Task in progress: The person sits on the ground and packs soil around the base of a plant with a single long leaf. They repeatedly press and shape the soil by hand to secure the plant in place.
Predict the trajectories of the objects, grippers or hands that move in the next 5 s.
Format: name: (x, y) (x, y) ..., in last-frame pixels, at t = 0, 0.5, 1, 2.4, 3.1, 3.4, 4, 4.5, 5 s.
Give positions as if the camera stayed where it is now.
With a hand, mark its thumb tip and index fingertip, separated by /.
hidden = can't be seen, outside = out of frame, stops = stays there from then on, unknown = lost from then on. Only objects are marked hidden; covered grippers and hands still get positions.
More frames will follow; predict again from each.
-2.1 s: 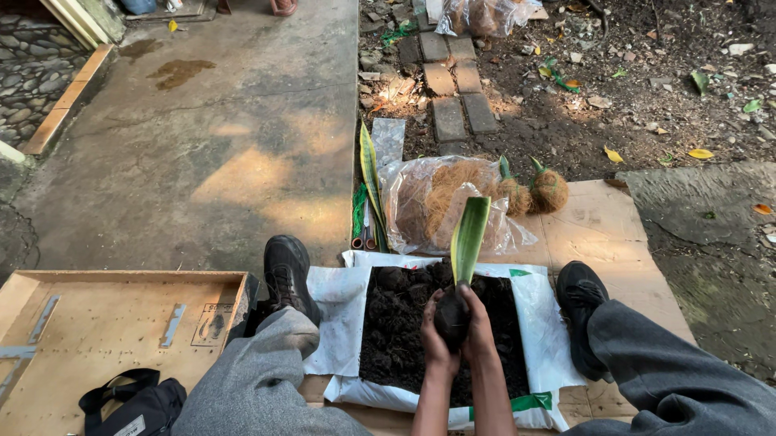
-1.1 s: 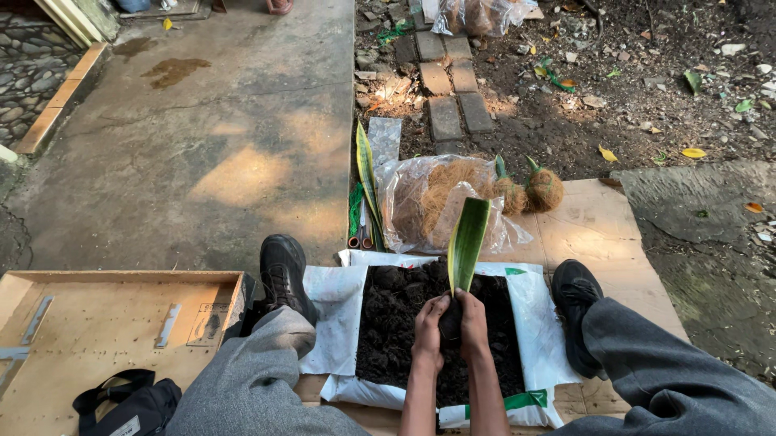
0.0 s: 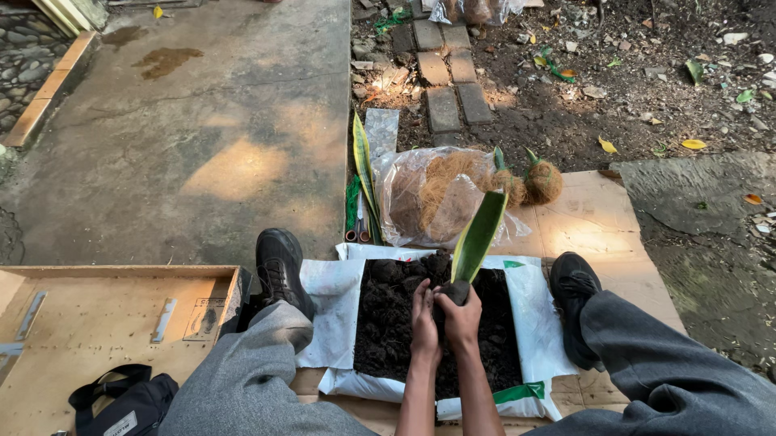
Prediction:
snake plant leaf with soil ball: (457, 291) (456, 290) (444, 289) (451, 289) (451, 286) (445, 291) (445, 292) (450, 294) (441, 294)
left hand: (425, 292)/(430, 280) (429, 292)/(433, 278) (419, 298)/(435, 284) (424, 294)/(433, 285) (431, 296)/(436, 287) (422, 294)/(436, 285) (423, 299)/(435, 287) (430, 299)/(428, 278) (413, 301)/(432, 292)
right hand: (439, 294)/(445, 286) (442, 290)/(444, 286) (434, 294)/(437, 285) (440, 294)/(442, 287) (443, 287)/(439, 287) (451, 287)/(440, 282) (454, 290)/(435, 283) (453, 294)/(441, 282) (447, 286)/(436, 284)

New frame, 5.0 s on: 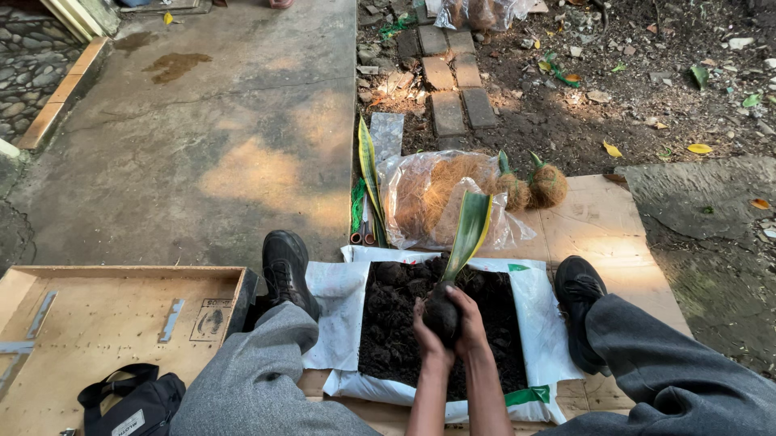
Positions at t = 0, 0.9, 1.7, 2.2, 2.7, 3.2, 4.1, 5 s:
left hand: (416, 304)/(435, 295) (437, 296)/(427, 282) (433, 300)/(420, 289) (424, 301)/(430, 290) (443, 300)/(432, 284) (436, 297)/(437, 284) (429, 297)/(439, 285) (420, 295)/(441, 288)

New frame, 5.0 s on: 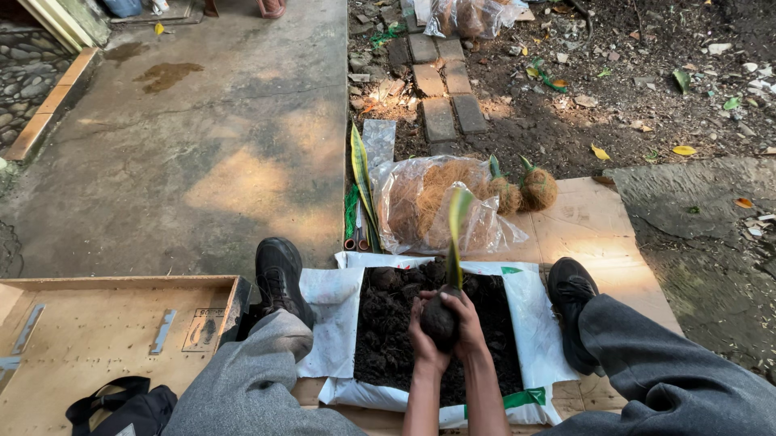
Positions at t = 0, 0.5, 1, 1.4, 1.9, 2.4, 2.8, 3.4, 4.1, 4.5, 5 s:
left hand: (414, 301)/(435, 293) (418, 307)/(431, 294) (432, 302)/(430, 289) (426, 301)/(439, 292) (425, 302)/(441, 293) (433, 300)/(437, 288) (435, 302)/(437, 291) (427, 306)/(424, 292) (441, 306)/(434, 285) (423, 304)/(434, 288) (422, 308)/(424, 294)

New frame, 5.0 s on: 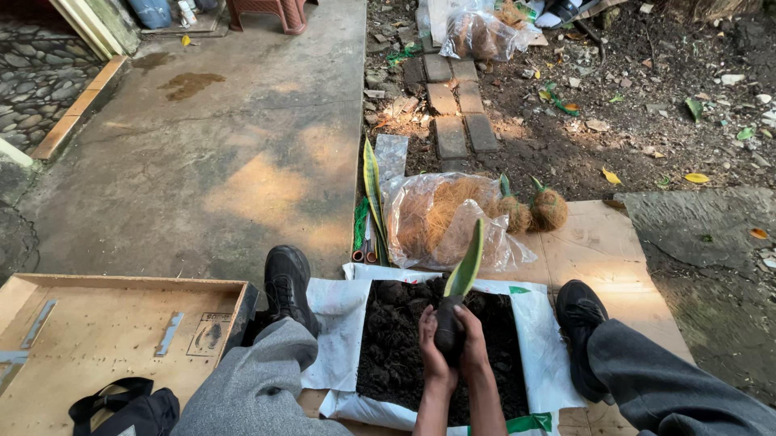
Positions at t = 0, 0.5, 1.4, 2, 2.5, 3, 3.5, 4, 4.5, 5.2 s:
snake plant leaf with soil ball: (450, 309) (462, 320) (463, 327) (444, 317) (438, 331) (430, 341) (426, 337) (422, 332) (439, 328) (408, 329)
left hand: (430, 322)/(432, 308) (449, 330)/(438, 306) (425, 322)/(446, 311) (425, 315)/(431, 314) (440, 328)/(434, 330) (426, 334)/(426, 343) (420, 332)/(424, 340) (418, 329)/(418, 336) (429, 328)/(436, 332) (407, 321)/(404, 329)
right hand: (458, 310)/(446, 306) (466, 308)/(452, 312) (457, 316)/(452, 316) (469, 312)/(460, 301) (443, 376)/(460, 350) (469, 362)/(469, 345) (445, 349)/(446, 336) (430, 347)/(447, 328) (425, 362)/(432, 353) (413, 356)/(422, 350)

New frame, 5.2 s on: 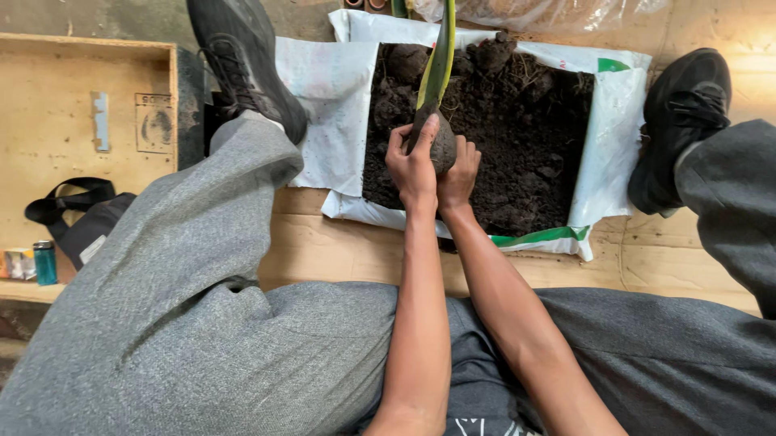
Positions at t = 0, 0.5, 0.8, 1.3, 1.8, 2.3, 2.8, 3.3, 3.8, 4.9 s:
snake plant leaf with soil ball: (430, 124) (415, 126) (443, 124) (477, 140) (489, 166) (496, 172) (494, 175) (500, 173) (481, 165) (500, 147)
left hand: (432, 112)/(423, 121) (414, 125)/(407, 131) (430, 127)/(448, 119) (456, 127)/(485, 125) (479, 144)/(498, 148) (494, 154)/(512, 147) (488, 155)/(515, 157) (489, 156)/(509, 153) (455, 144)/(490, 155) (531, 164)/(506, 136)
right hand: (431, 153)/(444, 145) (452, 130)/(456, 114) (536, 116)/(548, 103) (510, 185)/(518, 161) (493, 182)/(512, 158) (506, 195)/(527, 160) (505, 201)/(532, 164) (509, 186)/(537, 149) (566, 181)/(554, 136) (538, 168)/(521, 140)

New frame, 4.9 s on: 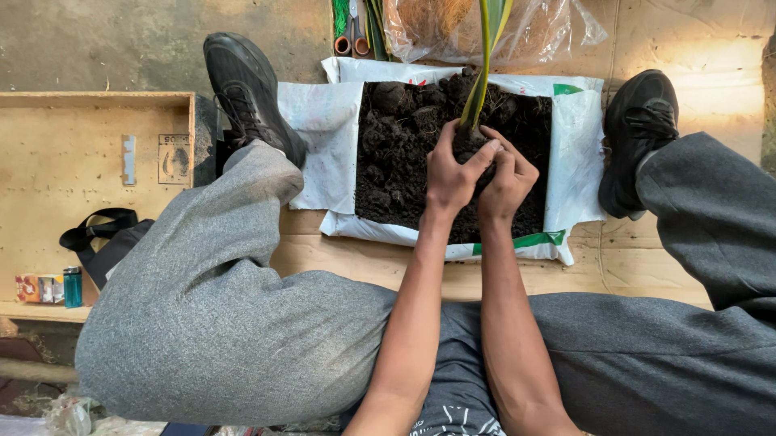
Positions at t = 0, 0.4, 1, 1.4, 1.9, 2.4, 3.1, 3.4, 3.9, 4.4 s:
snake plant leaf with soil ball: (469, 136) (463, 148) (454, 148) (465, 143) (456, 144) stops
left hand: (493, 144)/(476, 129) (459, 133)/(476, 128) (448, 133)/(463, 143) (483, 141)/(479, 133) (461, 127)/(475, 131) (461, 130)/(474, 135) (462, 131)/(473, 133) (449, 128)/(470, 128) (466, 141)/(470, 136) (463, 131)/(468, 131)
right hand: (501, 149)/(486, 129) (497, 155)/(476, 135) (476, 156)/(482, 137) (500, 149)/(485, 136) (471, 152)/(476, 129) (462, 169)/(464, 141) (461, 168)/(462, 140) (470, 166)/(482, 130) (484, 166)/(496, 122) (460, 170)/(464, 150)

